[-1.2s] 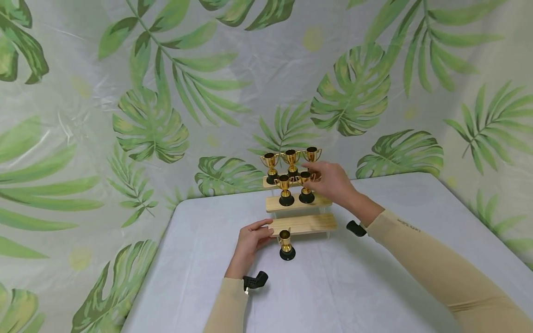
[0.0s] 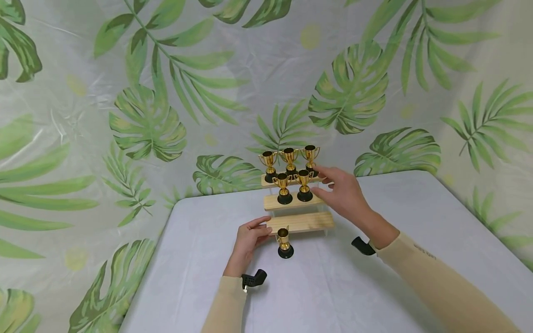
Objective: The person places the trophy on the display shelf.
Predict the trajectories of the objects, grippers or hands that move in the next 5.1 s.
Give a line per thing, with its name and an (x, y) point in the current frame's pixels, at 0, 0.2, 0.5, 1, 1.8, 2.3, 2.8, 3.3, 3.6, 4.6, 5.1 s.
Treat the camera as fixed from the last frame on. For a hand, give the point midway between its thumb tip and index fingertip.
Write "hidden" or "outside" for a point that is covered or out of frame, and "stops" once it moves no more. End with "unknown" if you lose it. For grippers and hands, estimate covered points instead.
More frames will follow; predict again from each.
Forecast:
small gold trophy with black base: (285, 243) (285, 243) (285, 243) (285, 243) (285, 243) (284, 244) (285, 245) (287, 246) (287, 246) (287, 244) (291, 235)
right hand: (315, 178) (316, 183) (315, 190) (310, 204) (291, 227) (283, 231) (283, 236) (284, 237) (284, 238) (285, 237) (290, 228)

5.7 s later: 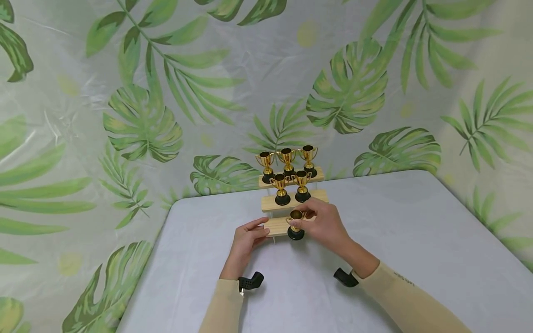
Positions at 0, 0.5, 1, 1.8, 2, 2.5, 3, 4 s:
small gold trophy with black base: (296, 225) (297, 222) (297, 212) stops
right hand: (295, 218) (298, 214) (297, 203) stops

